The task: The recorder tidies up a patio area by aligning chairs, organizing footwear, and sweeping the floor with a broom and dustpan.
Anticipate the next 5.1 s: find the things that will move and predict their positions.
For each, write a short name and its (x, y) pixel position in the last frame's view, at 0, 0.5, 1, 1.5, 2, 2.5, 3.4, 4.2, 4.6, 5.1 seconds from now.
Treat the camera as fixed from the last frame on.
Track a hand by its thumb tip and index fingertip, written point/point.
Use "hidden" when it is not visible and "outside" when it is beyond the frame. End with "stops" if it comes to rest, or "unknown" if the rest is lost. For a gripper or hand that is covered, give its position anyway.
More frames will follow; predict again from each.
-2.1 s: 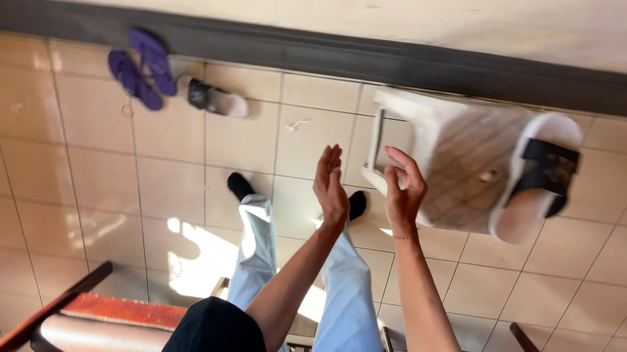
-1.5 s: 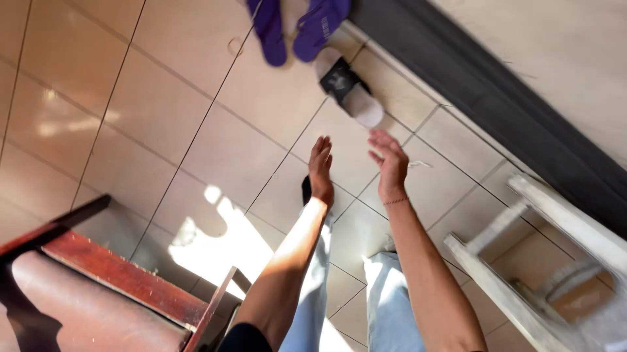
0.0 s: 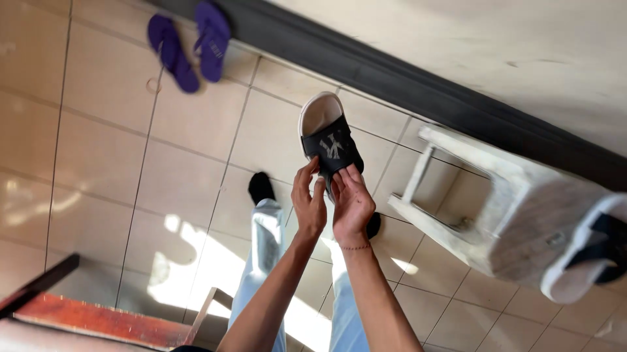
white slide sandal with black strap: (330, 146) (507, 201) (543, 221) (547, 228) stops
purple flip-flop: (212, 40) (212, 40) (212, 40) (212, 40) (212, 40) (212, 40) (216, 45) (221, 119) (362, 189) (622, 264)
left hand: (321, 179)/(317, 157) (501, 231)/(504, 208) (545, 245)/(544, 223) (527, 244)/(525, 219) (342, 190)/(342, 165) (168, 145)/(175, 129) (194, 61)/(205, 55) (197, 156)/(217, 139) (344, 209)/(360, 194) (596, 280)/(589, 258)
right hand: (358, 175)/(347, 157) (548, 257)/(535, 222) (586, 273)/(570, 240) (565, 284)/(567, 263) (412, 192)/(404, 166) (237, 118)/(235, 102) (217, 62)/(216, 56) (238, 155)/(237, 129) (381, 207)/(381, 180) (605, 283)/(620, 262)

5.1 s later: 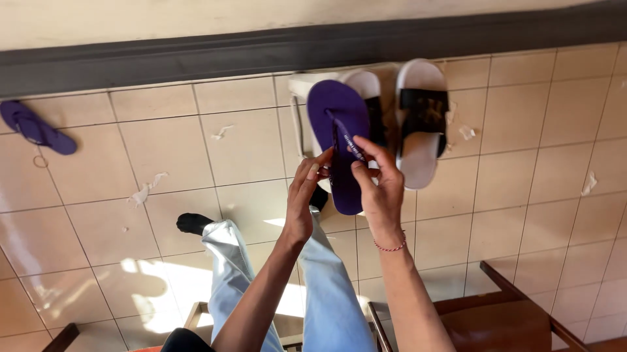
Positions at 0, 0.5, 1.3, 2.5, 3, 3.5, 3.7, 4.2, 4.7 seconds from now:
purple flip-flop: (342, 143) (433, 128) stops
purple flip-flop: (37, 127) (37, 127) (37, 127) (37, 127) (37, 127) (32, 127) (21, 137) outside outside
left hand: (312, 170)/(331, 150) (426, 135)/(423, 117) (375, 150)/(369, 124) outside outside/(11, 154) (19, 144)/(40, 135) (19, 151)/(36, 140) outside outside
right hand: (354, 165)/(356, 140) (452, 139)/(459, 114) (418, 141)/(438, 109) outside (0, 137)/(20, 129) (21, 121)/(43, 114) (19, 139)/(34, 136) outside outside

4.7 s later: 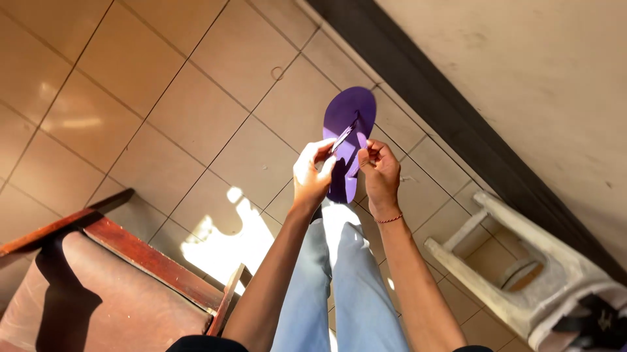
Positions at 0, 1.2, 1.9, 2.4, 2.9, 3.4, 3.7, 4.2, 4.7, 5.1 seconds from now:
purple flip-flop: (346, 140) (620, 341) (621, 349) (621, 349) hidden hidden hidden hidden hidden hidden
left hand: (334, 155)/(332, 140) (617, 348)/(619, 333) outside/(625, 335) outside/(517, 324) outside/(139, 310) outside outside outside outside unknown
right hand: (359, 151)/(361, 144) (621, 350)/outside outside outside (326, 244)/(314, 190) outside outside outside unknown

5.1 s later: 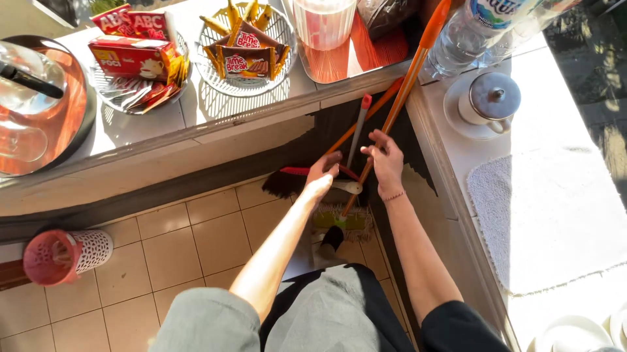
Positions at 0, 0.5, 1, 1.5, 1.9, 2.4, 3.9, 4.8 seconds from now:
orange-handled broom with black bristles: (355, 128) (349, 140) (355, 140) (341, 152) (331, 178) (316, 204) outside outside
gray-handled broom with red head: (357, 135) (355, 151) (366, 151) (361, 154) (361, 149) (354, 144) (354, 144) hidden
left hand: (337, 167)/(338, 154) (346, 144)/(355, 123) (368, 129)/(365, 117) (359, 140)/(355, 133) (345, 174)/(347, 165) (332, 208)/(322, 215) outside outside
right hand: (373, 149)/(374, 134) (360, 115)/(372, 108) (371, 116)/(381, 111) (371, 120)/(380, 115) (372, 117)/(387, 111) (329, 196)/(324, 202) outside outside

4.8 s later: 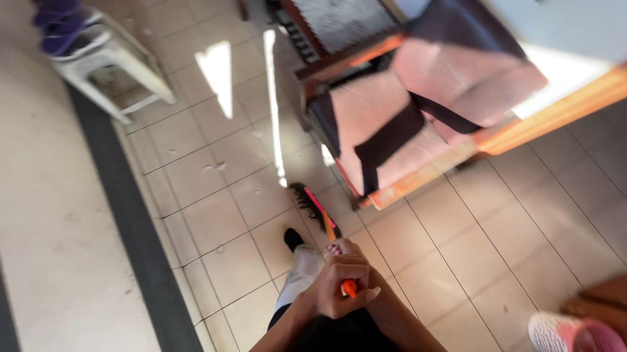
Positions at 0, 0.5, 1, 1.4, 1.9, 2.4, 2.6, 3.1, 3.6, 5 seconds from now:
orange-handled broom with black bristles: (333, 238) (248, 108) outside outside outside outside outside outside outside outside
left hand: (374, 293)/(356, 290) (271, 126)/(255, 132) outside outside outside outside outside outside outside outside
right hand: (334, 241)/(334, 243) (259, 130)/(263, 132) (229, 31)/(233, 32) outside outside outside outside outside outside outside

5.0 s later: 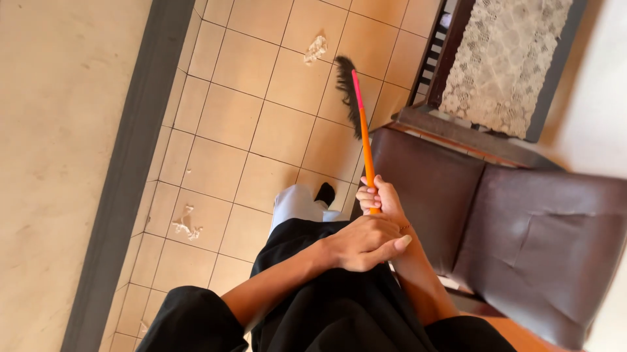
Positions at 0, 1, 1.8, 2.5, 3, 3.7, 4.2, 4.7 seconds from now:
orange-handled broom with black bristles: (369, 166) (326, 44) (331, 15) outside (255, 71) (204, 12) (162, 51) (105, 2)
left hand: (405, 253)/(385, 258) (378, 31)/(366, 52) outside outside (303, 21)/(298, 31) outside/(226, 1) outside/(166, 9) outside
right hand: (376, 173)/(364, 179) (331, 87)/(338, 88) (342, 54)/(349, 49) (322, 27)/(329, 21) (274, 82)/(275, 84) (222, 35)/(224, 28) (189, 77)/(198, 68) (161, 40)/(161, 32)

